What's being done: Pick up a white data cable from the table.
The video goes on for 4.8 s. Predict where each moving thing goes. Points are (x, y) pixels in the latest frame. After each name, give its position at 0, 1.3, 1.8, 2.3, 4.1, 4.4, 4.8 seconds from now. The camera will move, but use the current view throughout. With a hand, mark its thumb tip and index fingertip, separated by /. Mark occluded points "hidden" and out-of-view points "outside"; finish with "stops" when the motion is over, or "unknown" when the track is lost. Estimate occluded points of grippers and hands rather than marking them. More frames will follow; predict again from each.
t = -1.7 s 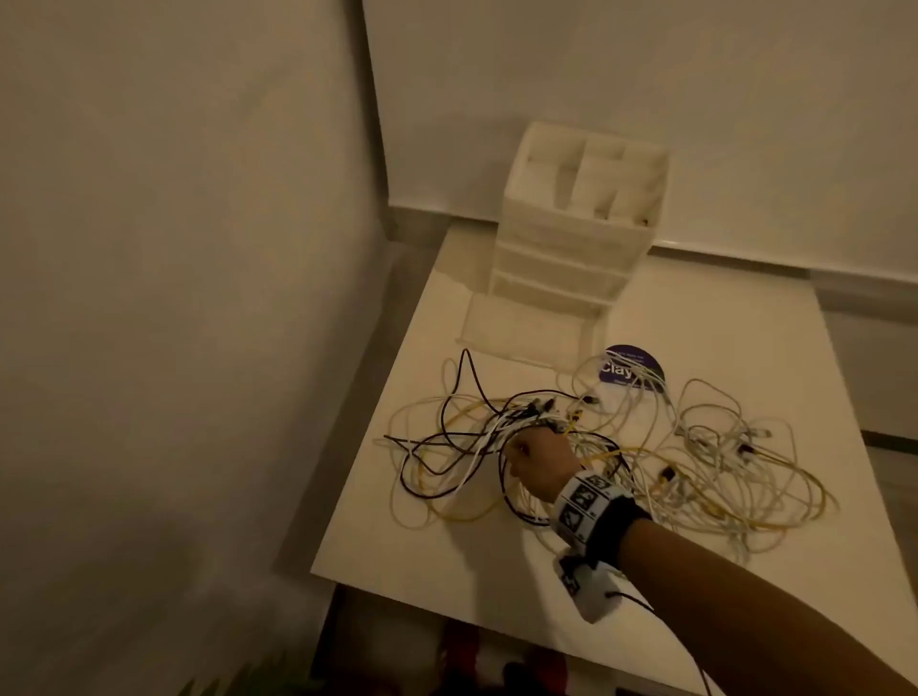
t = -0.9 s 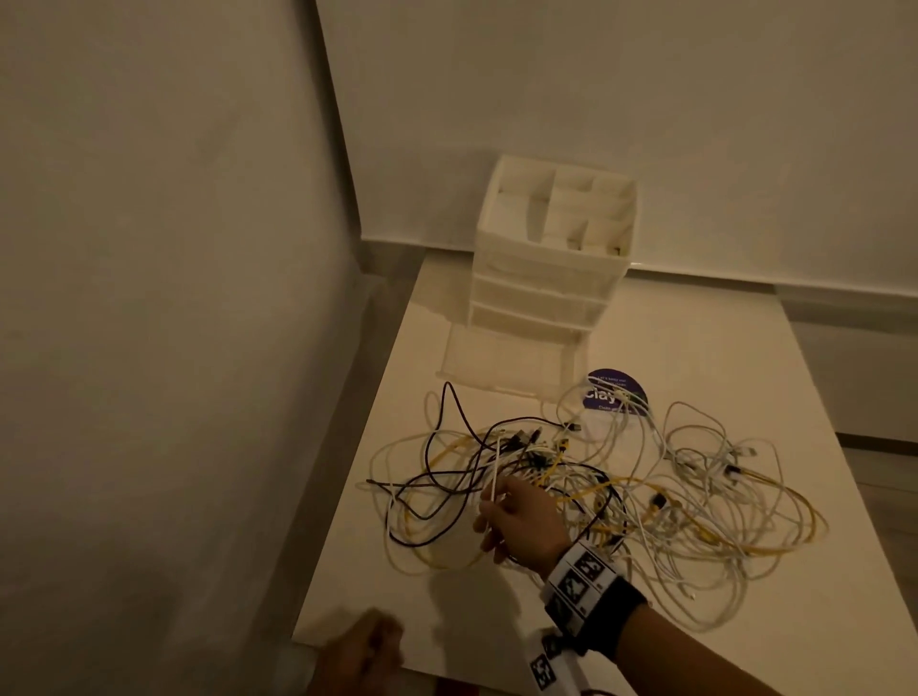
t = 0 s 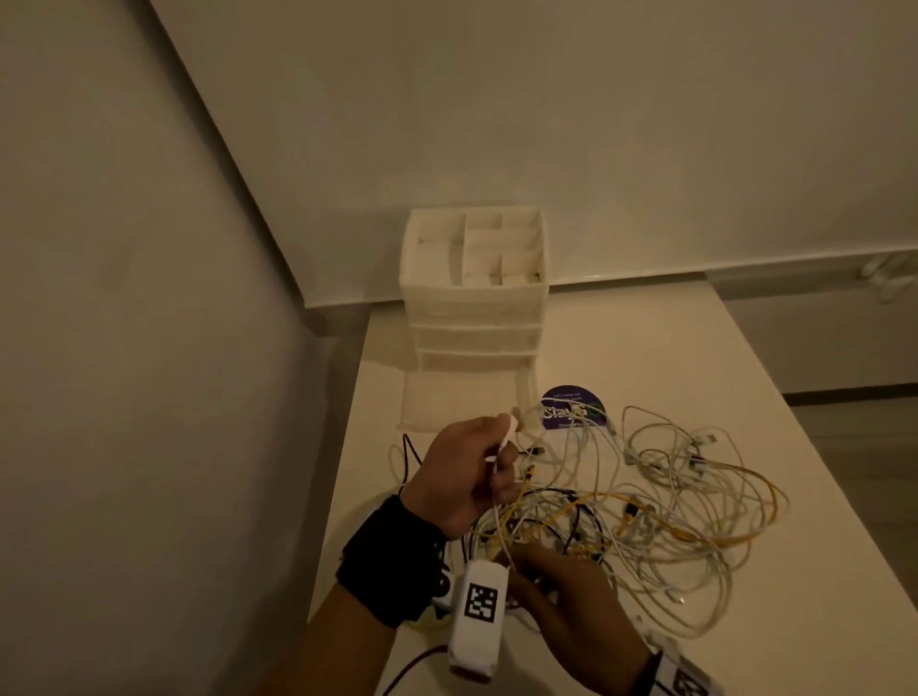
white data cable: (498, 509) (536, 368) (573, 418) (529, 365) outside outside outside
white data cable: hidden hidden hidden hidden outside outside (750, 655)
left hand: (505, 415)/(523, 432) (481, 287)/(492, 334) (585, 404)/(606, 363) (470, 290)/(490, 304) (529, 537)/(496, 609) (656, 604)/(610, 647) (632, 529)/(601, 594)
right hand: (506, 573)/(490, 572) (596, 453)/(590, 480) (594, 408)/(580, 428) (586, 457)/(577, 483) outside (678, 664)/(667, 617) (691, 601)/(701, 617)

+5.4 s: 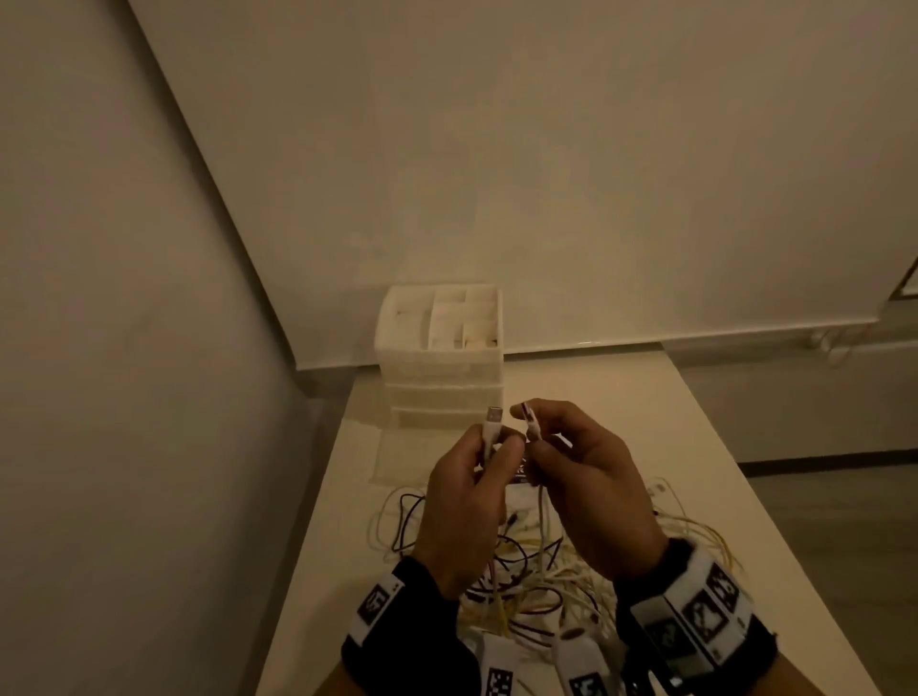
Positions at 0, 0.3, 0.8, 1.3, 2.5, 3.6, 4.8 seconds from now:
white data cable: (491, 435) (493, 426) (475, 464) (437, 351) (526, 458) (549, 481) (438, 483)
white data cable: (539, 495) (533, 479) (493, 421) (499, 489) (417, 381) (542, 346) (413, 494)
left hand: (515, 437)/(531, 448) (512, 420)/(539, 429) (423, 343)/(455, 376) (470, 359)/(470, 397) (522, 459)/(552, 414) (533, 479)/(574, 406) (464, 475)/(469, 498)
right hand: (532, 445)/(515, 417) (513, 437)/(557, 442) (522, 511)/(520, 523) (521, 522)/(523, 546) (535, 492)/(518, 504) (518, 504)/(519, 527) (489, 563)/(462, 544)

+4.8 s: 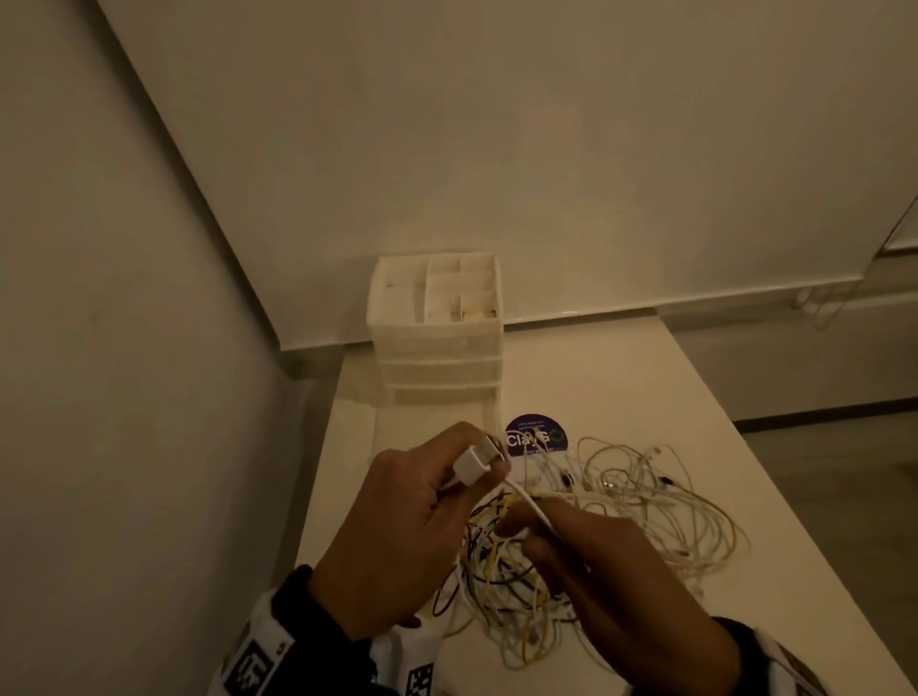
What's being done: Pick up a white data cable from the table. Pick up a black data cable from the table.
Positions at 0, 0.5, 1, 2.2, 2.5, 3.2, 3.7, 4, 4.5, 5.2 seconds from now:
white data cable: (470, 465) (328, 654) (449, 690) (509, 397) (533, 402) (515, 544) (523, 548) (497, 377) (444, 322) (433, 296)
white data cable: (526, 499) (335, 660) outside (524, 393) (549, 398) (518, 558) (523, 557) (514, 376) (470, 332) (450, 304)
white data cable: hidden (668, 650) (668, 650) (668, 650) (673, 625) (697, 590) (546, 476) (527, 443) (564, 459) (573, 408)
left hand: (500, 455)/(504, 479) (344, 451)/(338, 521) (433, 542)/(428, 599) (526, 399)/(524, 453) (556, 413)/(544, 461) (510, 392)/(514, 440) (552, 409)/(560, 436) (514, 386)/(539, 427) (498, 372)/(484, 383) (476, 324)/(476, 345)

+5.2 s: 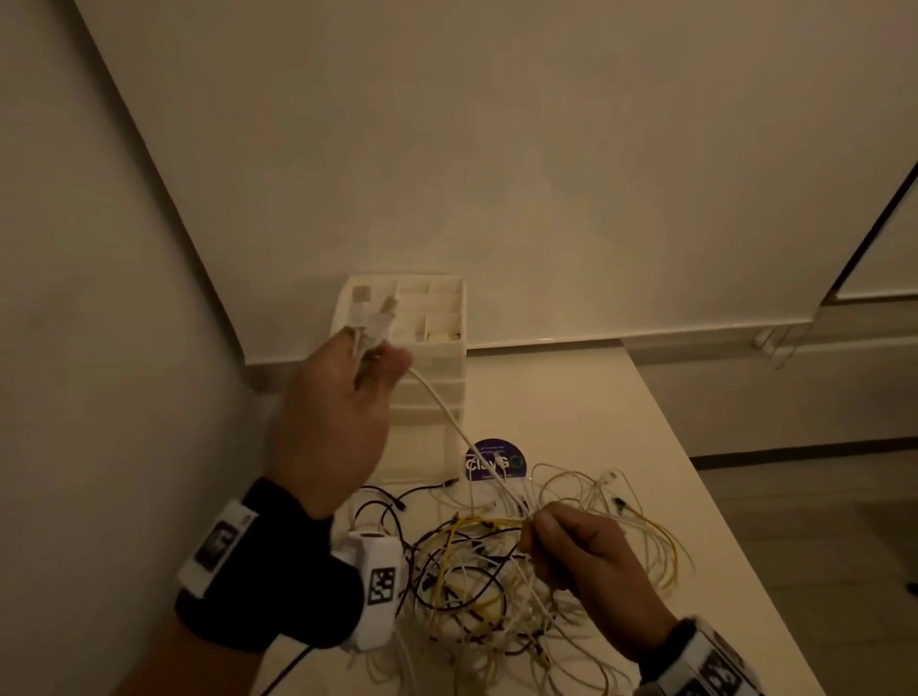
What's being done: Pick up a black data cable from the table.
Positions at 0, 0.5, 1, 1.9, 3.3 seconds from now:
white data cable: (361, 316) (509, 444) (323, 286) (305, 284) (260, 321)
white data cable: (379, 324) (518, 458) (341, 286) (332, 289) (282, 338)
white data cable: (462, 431) (406, 365) (424, 391) (413, 398) (398, 385)
left hand: (404, 345)/(402, 366) (534, 463)/(521, 482) (367, 307)/(368, 334) (351, 299)/(359, 321) (269, 340)/(296, 332)
right hand: (541, 512)/(524, 554) (522, 471)/(535, 520) (512, 508)/(510, 536) (478, 510)/(475, 546) (496, 494)/(488, 528)

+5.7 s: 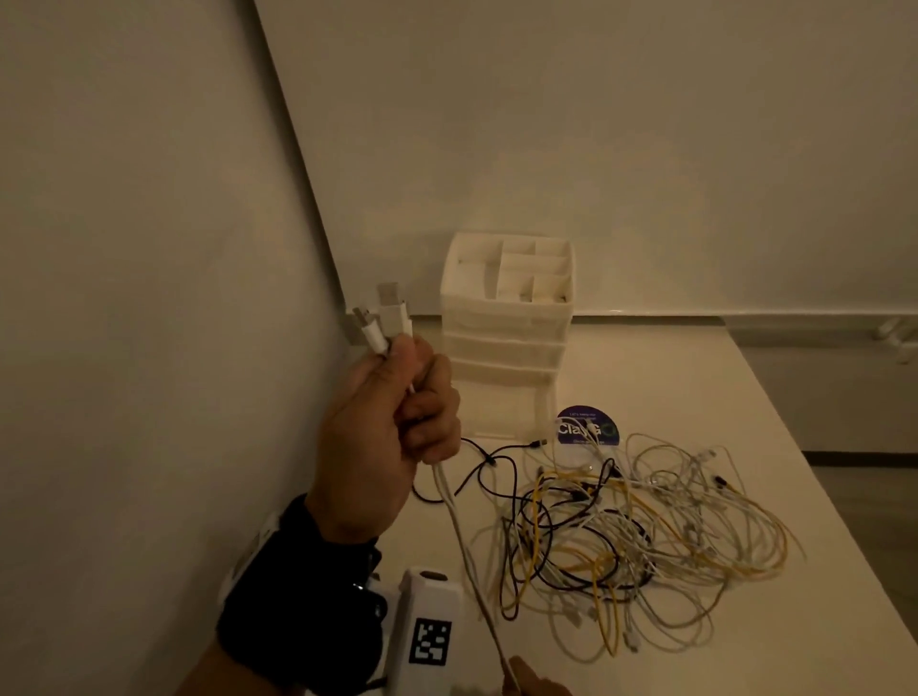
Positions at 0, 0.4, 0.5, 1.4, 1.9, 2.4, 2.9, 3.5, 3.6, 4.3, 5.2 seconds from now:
white data cable: (452, 517) (398, 493) (404, 481) (392, 414) (564, 412) (630, 321) (499, 406) (670, 361) (672, 358) (575, 304) (580, 306)
white data cable: (462, 542) (404, 508) (410, 494) (395, 418) (571, 414) (684, 316) (505, 416) (699, 370) (702, 368) (601, 310) (612, 309)
white data cable: (470, 567) (416, 523) (421, 509) (389, 405) (558, 423) (662, 311) (497, 416) (686, 364) (690, 360) (586, 303) (600, 302)
black data cable: (488, 466) (488, 466) (460, 468) (452, 384) (622, 402) (643, 415) (560, 427) (696, 451) (692, 476) (636, 352) (672, 395)
left hand: (416, 341)/(410, 394) (389, 346)/(360, 391) (394, 333)/(365, 377) (392, 306)/(379, 346) (595, 273)/(585, 316) (665, 319)/(677, 380) (455, 208)/(470, 265) (705, 381)/(695, 404) (697, 375)/(685, 400) (596, 320)/(586, 264) (614, 332)/(622, 337)

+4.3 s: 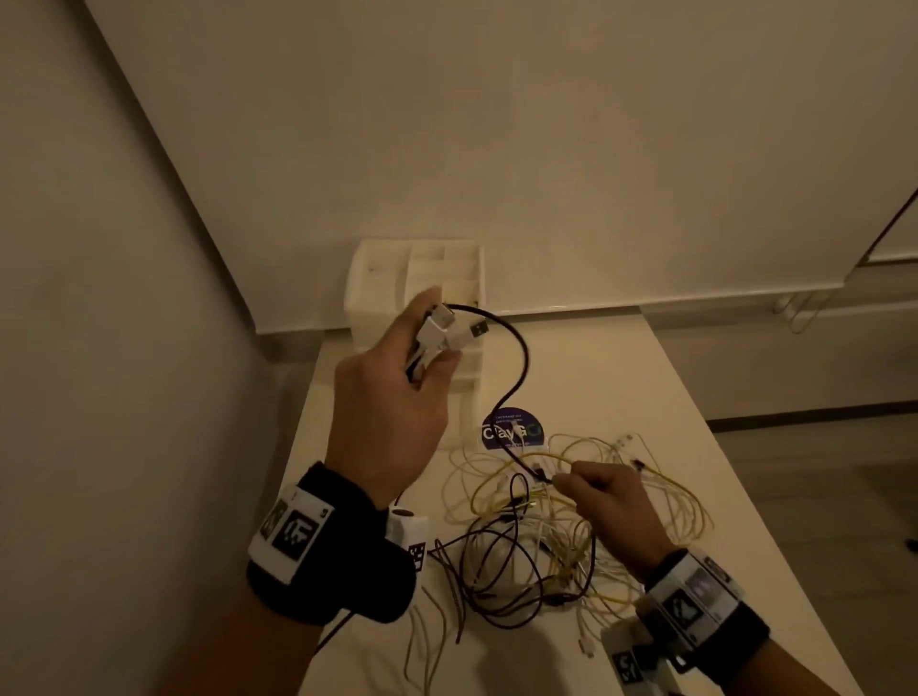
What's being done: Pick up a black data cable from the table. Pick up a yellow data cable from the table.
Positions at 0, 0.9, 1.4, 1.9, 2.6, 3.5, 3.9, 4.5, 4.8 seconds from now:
white data cable: (433, 330) (432, 335) hidden hidden (197, 668) (132, 653) (119, 640) (147, 614) (176, 598)
white data cable: (462, 334) (467, 336) hidden hidden (203, 687) (135, 671) (123, 656) (152, 624) (180, 609)
white data cable: (445, 329) (454, 330) hidden hidden outside (129, 645) (118, 626) (144, 603) (173, 588)
black data cable: (522, 366) (589, 415) hidden hidden hidden outside outside outside (49, 556)
black data cable: (495, 567) (495, 567) (495, 567) (495, 567) (495, 567) (377, 560) (383, 532) (369, 516) (369, 516)
left hand: (457, 346)/(440, 285) (473, 359)/(477, 366) unknown
right hand: (553, 477)/(594, 506) (650, 539)/(647, 580) unknown

